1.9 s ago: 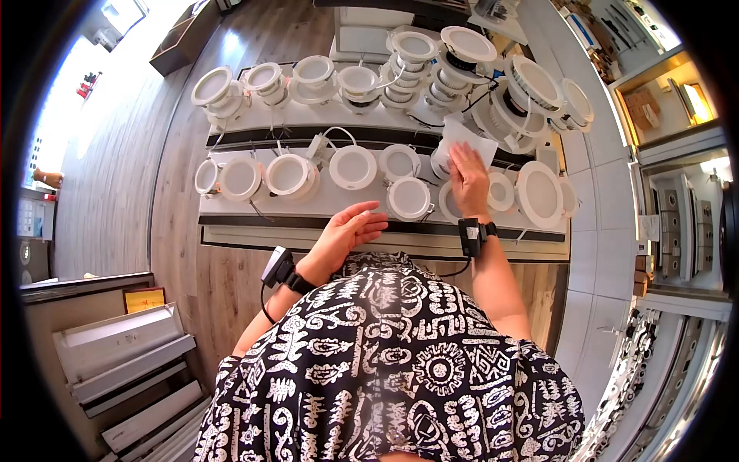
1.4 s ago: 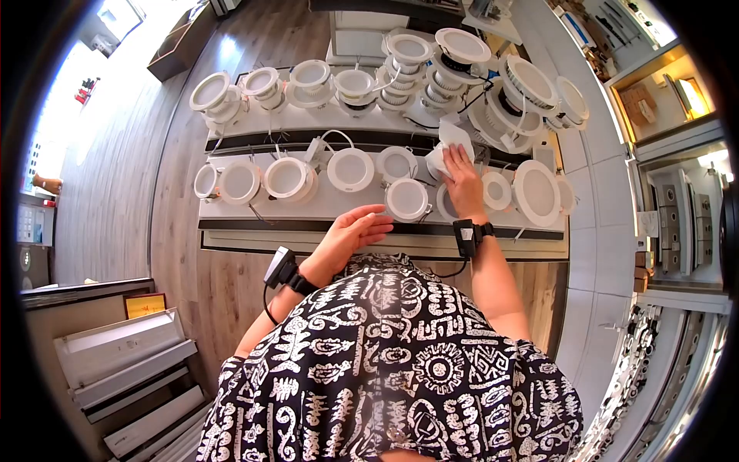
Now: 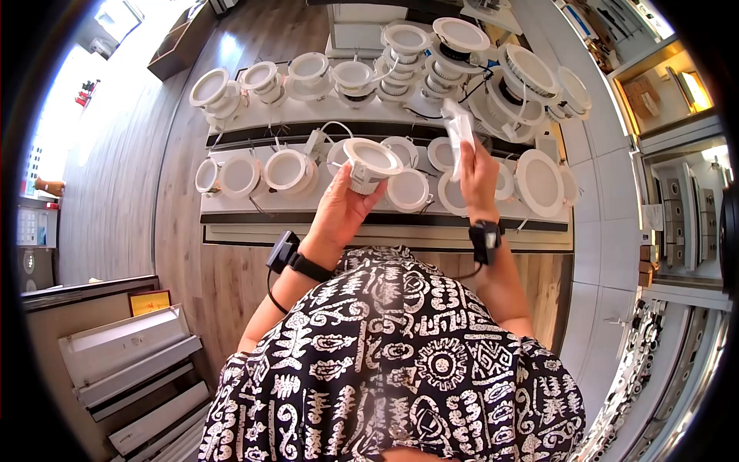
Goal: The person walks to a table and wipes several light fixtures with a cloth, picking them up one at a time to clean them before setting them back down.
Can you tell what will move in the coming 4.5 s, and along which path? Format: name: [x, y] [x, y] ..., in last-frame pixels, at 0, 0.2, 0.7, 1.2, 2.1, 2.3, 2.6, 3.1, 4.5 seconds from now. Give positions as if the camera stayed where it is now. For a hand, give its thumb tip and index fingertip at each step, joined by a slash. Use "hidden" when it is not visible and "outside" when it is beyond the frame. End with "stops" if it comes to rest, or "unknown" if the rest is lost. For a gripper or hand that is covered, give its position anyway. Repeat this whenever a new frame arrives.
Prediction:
white wiping cloth: [458, 129] [457, 144] [451, 142] [451, 114] [460, 134] [458, 138] [479, 138] [464, 180] [490, 167]
small white round downlight: [372, 162] [371, 163] [373, 166] [374, 169] [442, 140] [440, 143] [449, 145] stops
right hand: [456, 146]/[458, 135] [436, 155]/[441, 144] [435, 156]/[434, 153] [453, 146]/[451, 136] [454, 159]/[451, 149] [450, 165]/[447, 154] [474, 165]/[474, 151] [442, 209]/[449, 189] [481, 189]/[487, 178]

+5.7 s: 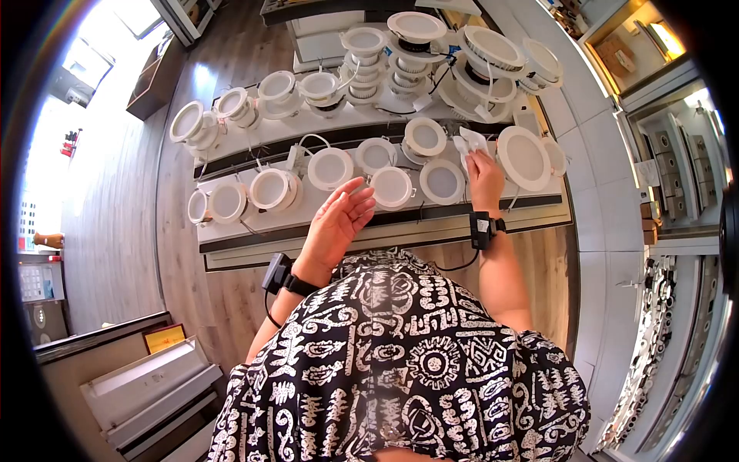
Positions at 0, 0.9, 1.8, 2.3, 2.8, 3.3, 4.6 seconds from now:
white wiping cloth: [471, 143] [559, 208] [514, 144] [525, 162] [517, 134] [512, 138] [517, 154]
left hand: [342, 194]/[358, 180] [375, 201]/[392, 194] [497, 195]/[499, 189] [512, 184]/[514, 183] [516, 177]/[518, 177] [522, 177]/[520, 176] [521, 183]/[515, 178]
right hand: [468, 158]/[472, 151] [572, 217]/[570, 205] [506, 170]/[509, 146] [518, 184]/[521, 163] [509, 157]/[510, 138] [511, 156]/[508, 139] [524, 173]/[518, 154]

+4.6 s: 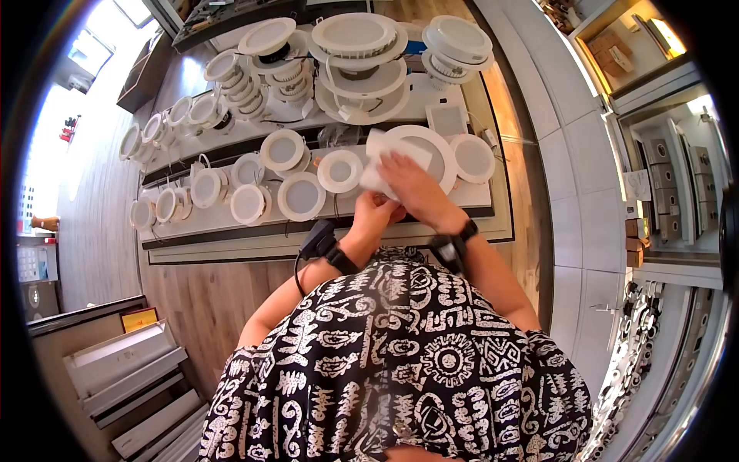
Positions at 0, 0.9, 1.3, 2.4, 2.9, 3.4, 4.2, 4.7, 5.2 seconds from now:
white wiping cloth: [390, 159] [388, 149] [484, 141] [490, 159] [401, 194] [373, 167] [368, 208] [368, 153] [375, 128]
medium white downlight with orange clips: [472, 158] [472, 158] [472, 158] [500, 156] [424, 178] [393, 172] [353, 157] [383, 174] [377, 183]
left hand: [398, 196]/[396, 189] [390, 194]/[387, 186] [388, 192]/[384, 186] [386, 203]/[391, 204] [370, 166]/[412, 166] [337, 162]/[386, 151] [303, 158]/[354, 136] [330, 157]/[372, 142] [336, 174]/[365, 153]
right hand: [402, 182]/[391, 160] [392, 173]/[388, 149] [481, 165]/[476, 150] [492, 179]/[493, 156] [421, 220]/[406, 202] [373, 236]/[368, 173] [387, 234]/[375, 216] [389, 199]/[383, 162] [372, 198]/[366, 157]

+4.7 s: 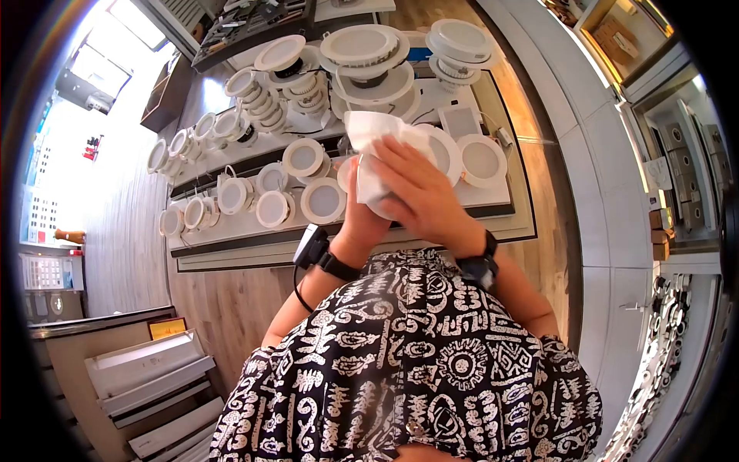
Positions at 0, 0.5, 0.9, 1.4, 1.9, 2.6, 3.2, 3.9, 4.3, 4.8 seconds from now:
white wiping cloth: [375, 148] [382, 126] [488, 151] [486, 145] [476, 162] [473, 147] [483, 159] [470, 192] [479, 187] [512, 166]
medium white downlight with orange clips: [395, 171] [391, 180] [370, 174] [372, 179] [365, 178] [372, 180] [373, 179] [392, 178] [430, 178] [510, 145]
left hand: [344, 157]/[383, 142] [351, 173]/[378, 154] [332, 166]/[357, 152] [331, 170]/[356, 156] [325, 171]/[347, 158] [328, 173]/[352, 162] [329, 173]/[355, 161] [355, 166]/[382, 153] [395, 159]/[427, 155] [409, 166]/[439, 165]
right hand: [399, 190]/[389, 154] [384, 192]/[376, 153] [488, 165]/[486, 149] [452, 175]/[467, 147] [455, 179]/[457, 163] [457, 172]/[448, 151] [461, 183]/[476, 160] [475, 205]/[471, 182] [485, 204]/[482, 174] [511, 184]/[510, 157]

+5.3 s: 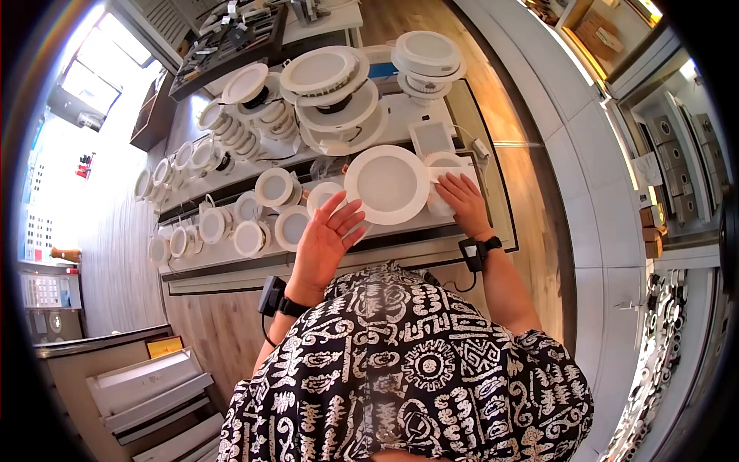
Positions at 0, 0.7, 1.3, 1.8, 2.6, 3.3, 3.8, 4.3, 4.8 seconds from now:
white wiping cloth: [450, 181] [549, 98] [444, 20] [419, 40] [421, 61] [426, 29] [403, 50] [415, 37] [425, 21]
medium white downlight with orange clips: [449, 194] [447, 176] stops
large thick white round downlight: [427, 53] [427, 53] [427, 53] [427, 53] [427, 53] [427, 53] [427, 53] [423, 60] [408, 43]
left hand: [314, 208]/[342, 193] [295, 208]/[320, 190] [274, 208]/[291, 189] [268, 222]/[281, 202] [265, 221]/[278, 201] [261, 223]/[273, 204] [261, 221]/[274, 203] [272, 214]/[285, 195] [303, 172]/[337, 154]
right hand: [455, 201]/[439, 185] [562, 96]/[557, 84] [464, 26]/[457, 0] [414, 61]/[420, 45] [430, 67]/[431, 53] [441, 51]/[434, 38] [429, 74]/[411, 46] [441, 48]/[428, 33] [442, 68]/[435, 38]

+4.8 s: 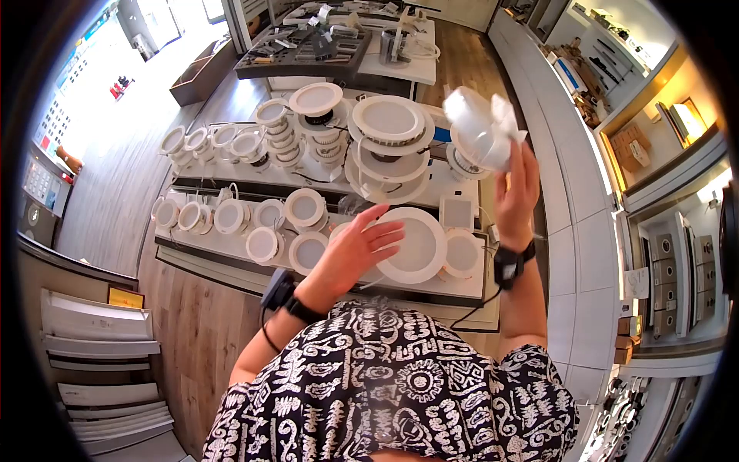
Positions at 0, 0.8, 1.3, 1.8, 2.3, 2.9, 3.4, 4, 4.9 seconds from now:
white wiping cloth: [505, 122] [376, 197] [345, 264] [425, 193] [496, 138] [464, 149] [470, 134] [489, 137] [360, 220]
large thick white round downlight: [477, 128] [381, 239] [370, 216] [361, 223] [348, 218] [338, 212] [340, 213] [343, 214] [376, 221]
left hand: [354, 213]/[386, 208] [334, 214]/[384, 198] [310, 215]/[365, 200] [305, 212]/[352, 196] [292, 213]/[332, 196] [283, 213]/[320, 193] unknown
right hand: [501, 167]/[507, 142] [380, 249]/[378, 192] [367, 298]/[355, 241] [445, 204]/[436, 188] [470, 138]/[485, 133] [457, 153]/[464, 154] [460, 150]/[472, 136] [480, 152]/[489, 141] [382, 266]/[369, 223]

